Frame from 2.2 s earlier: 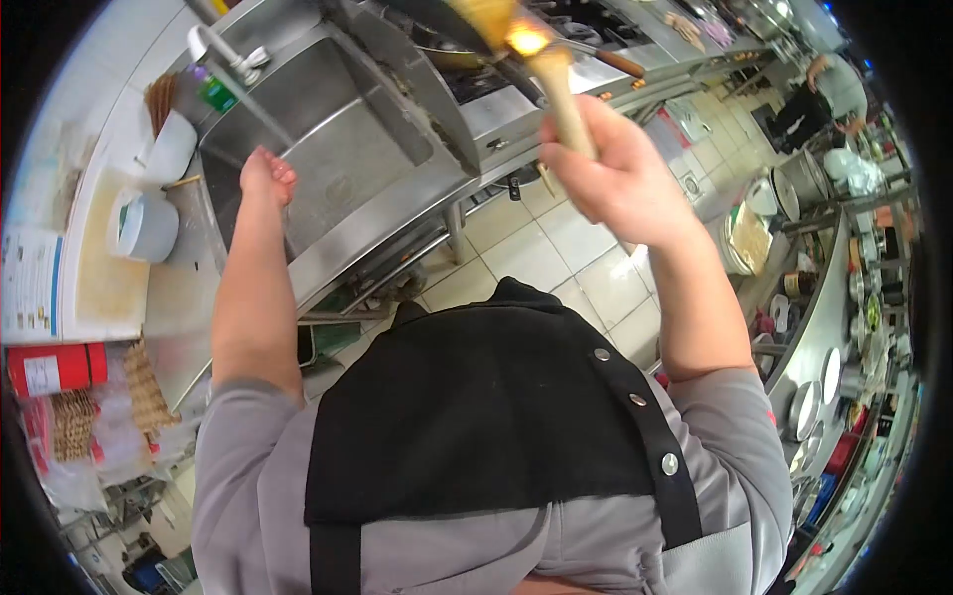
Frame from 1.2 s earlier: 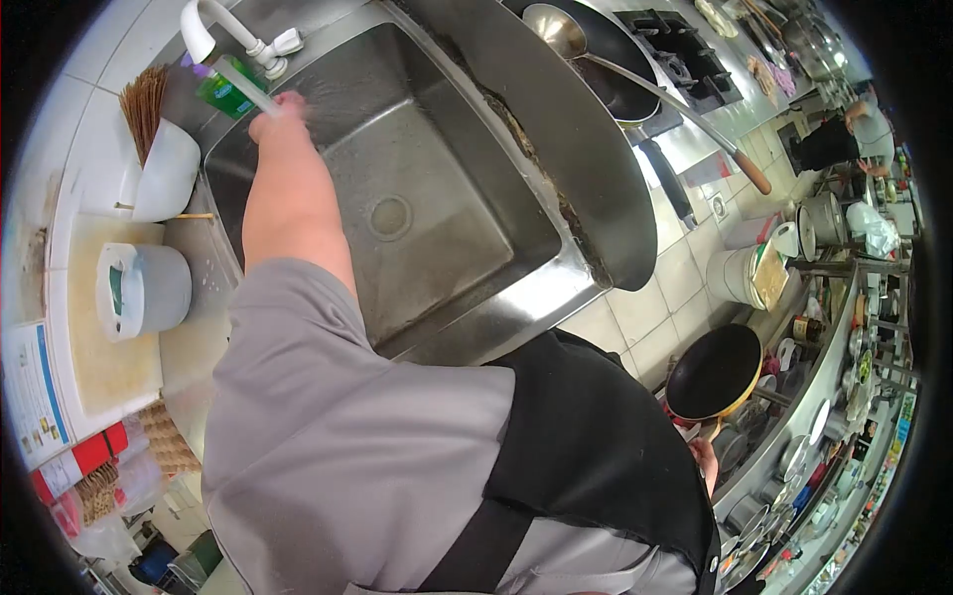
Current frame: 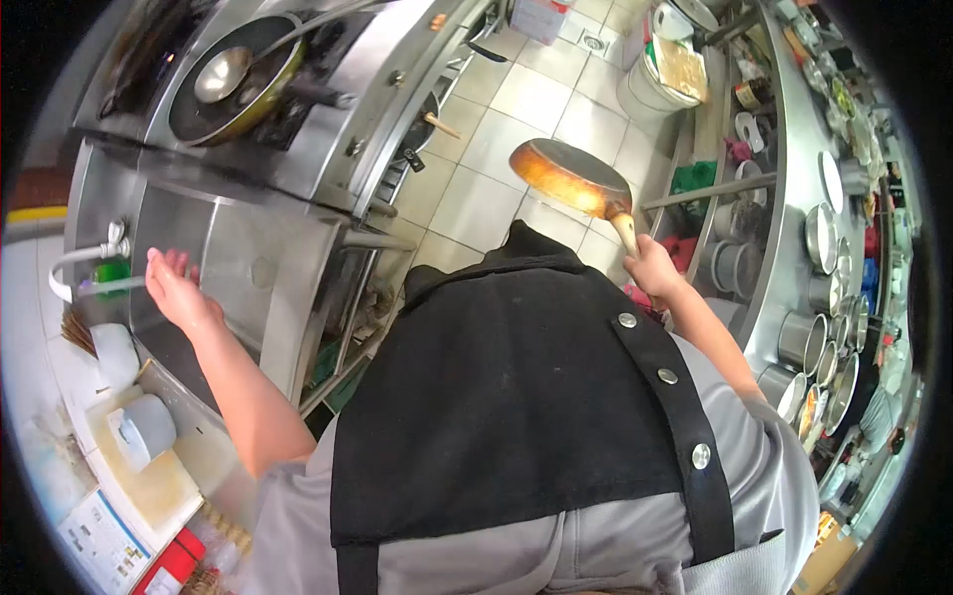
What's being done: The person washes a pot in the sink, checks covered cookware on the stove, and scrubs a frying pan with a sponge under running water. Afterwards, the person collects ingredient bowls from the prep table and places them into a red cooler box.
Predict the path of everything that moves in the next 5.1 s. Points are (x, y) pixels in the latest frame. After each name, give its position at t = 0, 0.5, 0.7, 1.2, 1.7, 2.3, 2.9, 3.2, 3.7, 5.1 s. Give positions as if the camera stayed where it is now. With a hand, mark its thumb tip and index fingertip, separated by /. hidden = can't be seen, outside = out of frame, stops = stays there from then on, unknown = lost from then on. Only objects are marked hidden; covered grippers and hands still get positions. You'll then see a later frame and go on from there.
orange frying pan with wooden handle: (572, 178) (600, 171) (574, 154) (524, 124) (520, 109) (572, 144) (591, 80) (561, 38) (503, 15) (510, 10)
left hand: (155, 250)/(161, 251) (227, 138)/(173, 154) (211, 144)/(174, 149) (223, 134)/(190, 141) (219, 136)/(183, 147) (205, 159)/(183, 150) (199, 159)/(154, 172) (192, 196)/(155, 232) (194, 207)/(170, 248) (193, 222)/(176, 269)
right hand: (628, 259)/(637, 253) (647, 244)/(650, 232) (620, 223)/(621, 211) (546, 188)/(549, 181) (538, 175)/(544, 169) (598, 212)/(602, 207) (634, 135)/(637, 133) (607, 81)/(610, 80) (538, 46)/(539, 44) (603, 18)/(600, 20)

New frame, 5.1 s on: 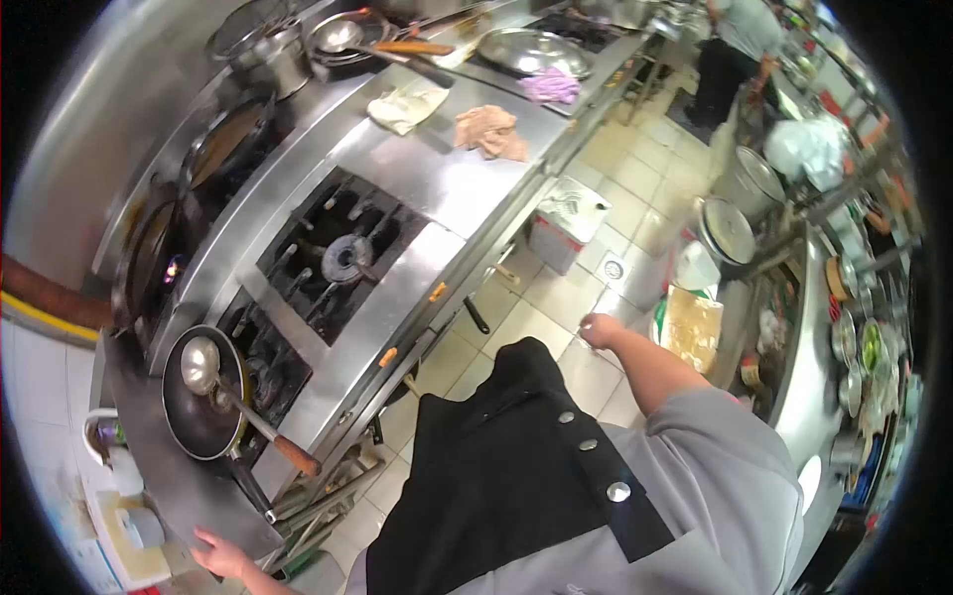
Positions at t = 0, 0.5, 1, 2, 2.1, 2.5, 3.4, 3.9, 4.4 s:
red-handled scissors: hidden hidden (834, 306) (834, 306) (834, 306) (834, 307) (824, 308) (811, 304) (747, 338)

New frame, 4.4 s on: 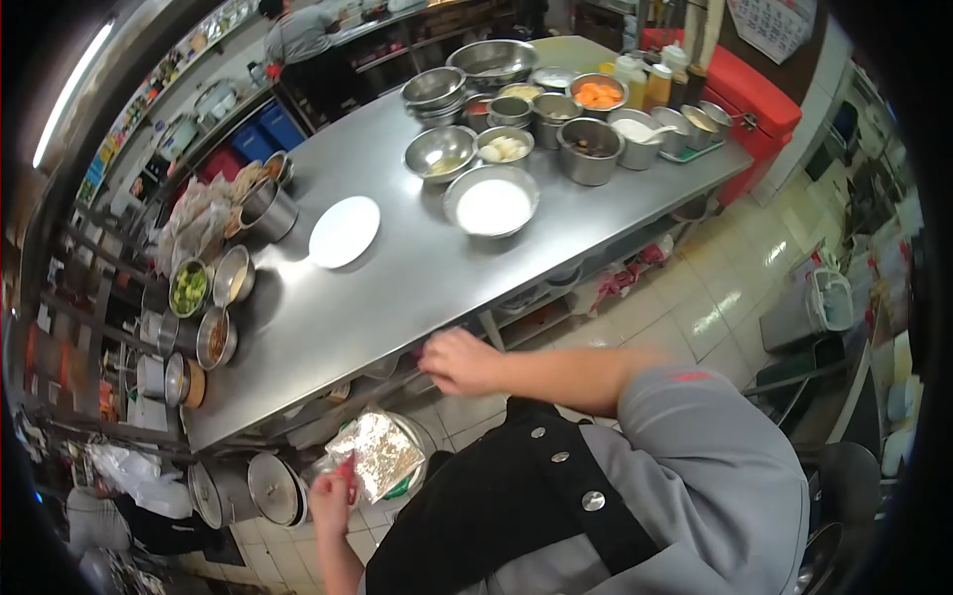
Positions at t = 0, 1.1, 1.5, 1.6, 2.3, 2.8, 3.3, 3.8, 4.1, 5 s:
red-handled scissors: (348, 476) (652, 281) (709, 188) (719, 165) (737, 64) (691, 17) (653, 50) stops
left hand: (340, 476)/(344, 481) (665, 256)/(656, 255) (611, 212)/(609, 211) (612, 211)/(609, 210) (612, 197)/(599, 180) (610, 197)/(597, 180) (609, 196)/(596, 179) (607, 196)/(594, 181) (605, 196)/(592, 181) (556, 172)/(537, 165)
right hand: (444, 381)/(432, 365) (674, 283)/(664, 272) (708, 177)/(708, 171) (716, 152)/(717, 148) (736, 54)/(736, 50) (694, 15)/(694, 14) (686, 31)/(687, 35) (735, 81)/(733, 81) (703, 140)/(702, 138) (716, 185)/(716, 183)

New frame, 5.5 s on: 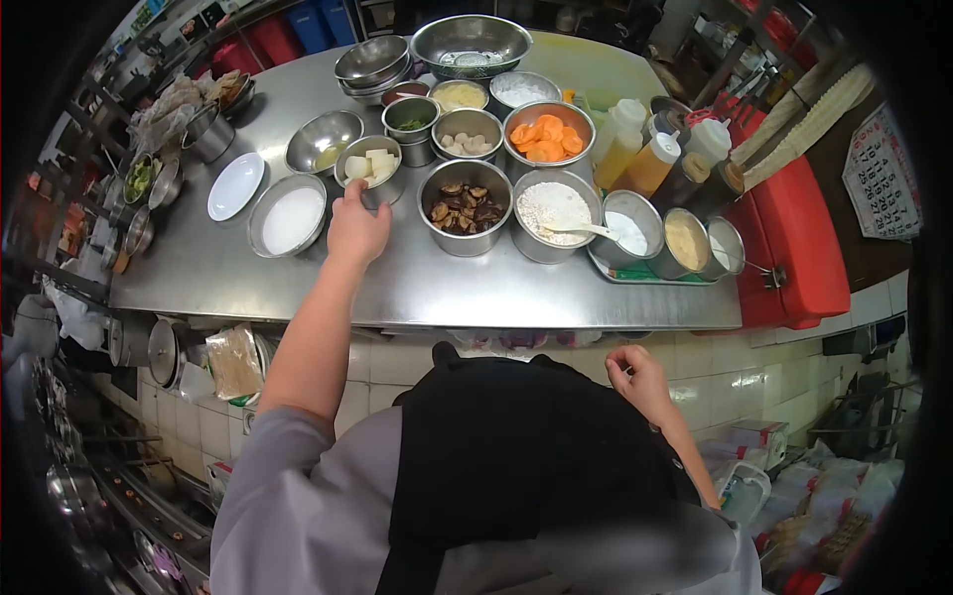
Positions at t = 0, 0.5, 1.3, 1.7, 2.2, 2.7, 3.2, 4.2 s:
small steel bowl of white chunks: (369, 165) (356, 175) (437, 221) (421, 230) (509, 307) (748, 408) (800, 394) (831, 358)
steel container of dark mushrooms: (465, 205) (465, 205) (465, 205) (448, 251) (537, 346) (741, 426) (800, 405) (817, 361)
left hand: (384, 204)/(364, 190) (379, 205)/(352, 206) (438, 269)/(410, 249) (422, 278)/(398, 262) (511, 369)/(504, 350) (742, 446)/(760, 429) (814, 402)/(832, 378) (842, 310)/(846, 296)
right hand: (611, 363)/(615, 360) (616, 371)/(618, 368) (608, 388)/(611, 385) (598, 432)/(603, 428) (656, 449)/(656, 442) (774, 452)/(755, 427) (812, 417)/(804, 401) (837, 373)/(829, 367)

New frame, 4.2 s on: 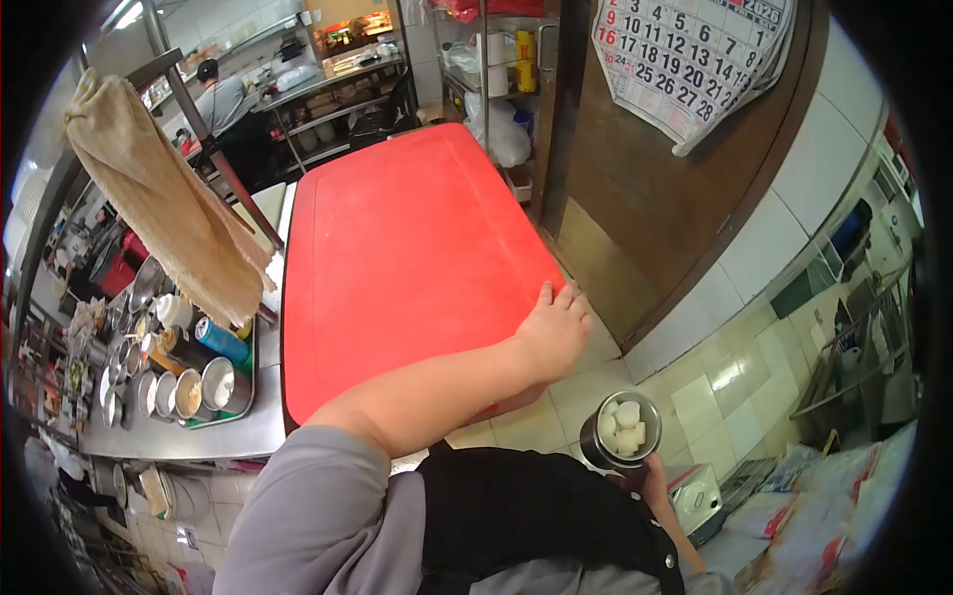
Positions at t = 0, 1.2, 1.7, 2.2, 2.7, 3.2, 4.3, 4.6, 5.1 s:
small steel bowl of white chunks: (625, 427) (656, 430) (622, 379) (371, 313) (341, 317) (350, 327) (351, 317) hidden hidden
steel container of dark mushrooms: (600, 439) (628, 439) (600, 385) (390, 338) (360, 340) (372, 335) (372, 326) hidden hidden
red cooler box lid: (405, 260) (320, 321) (192, 366) (170, 361) (171, 359) (178, 355) (217, 313) (231, 301) (231, 301)
left hand: (566, 353)/(580, 315) (486, 330)/(468, 244) (98, 367)/(77, 321) (61, 354)/(48, 319) (44, 334)/(41, 309) (54, 315)/(54, 305) unknown
right hand: (647, 451)/(630, 442) (669, 459)/(654, 449) (661, 404)/(637, 387) (412, 309)/(408, 309) (370, 306)/(374, 307) (378, 312)/(379, 299) unknown

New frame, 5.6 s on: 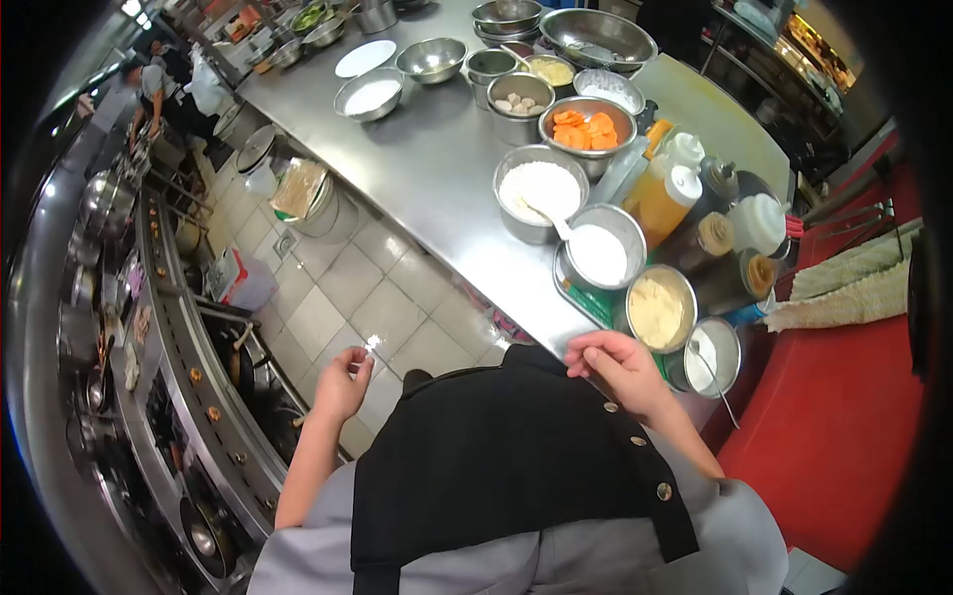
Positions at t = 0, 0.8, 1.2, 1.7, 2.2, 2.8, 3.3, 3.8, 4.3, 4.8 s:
stacked steel cups with green vegetables: (490, 70) (490, 70) (457, 89) (448, 123) (447, 118) (447, 118) (441, 128) (430, 138) (402, 147) (321, 162)
stacked steel containers with beige balls: (520, 103) (520, 103) (520, 103) (520, 103) (520, 103) (494, 102) (495, 107) (484, 113) (465, 122) (376, 127)
left hand: (373, 363)/(366, 357) (467, 89)/(464, 66) (443, 112)/(434, 96) (440, 132)/(444, 103) (500, 99)/(494, 88) (455, 112)/(467, 96) (462, 129)/(471, 121) (453, 140)/(460, 132) (430, 147)/(439, 139) (349, 159)/(356, 150)
right hand: (587, 354)/(570, 347) (557, 311)/(554, 306) (578, 325)/(580, 321) (581, 322)/(582, 318) (580, 321)/(582, 320) (579, 322)/(581, 321) (577, 324)/(580, 321) (577, 323)/(580, 320) (578, 326)/(579, 325) (517, 129)/(517, 127)

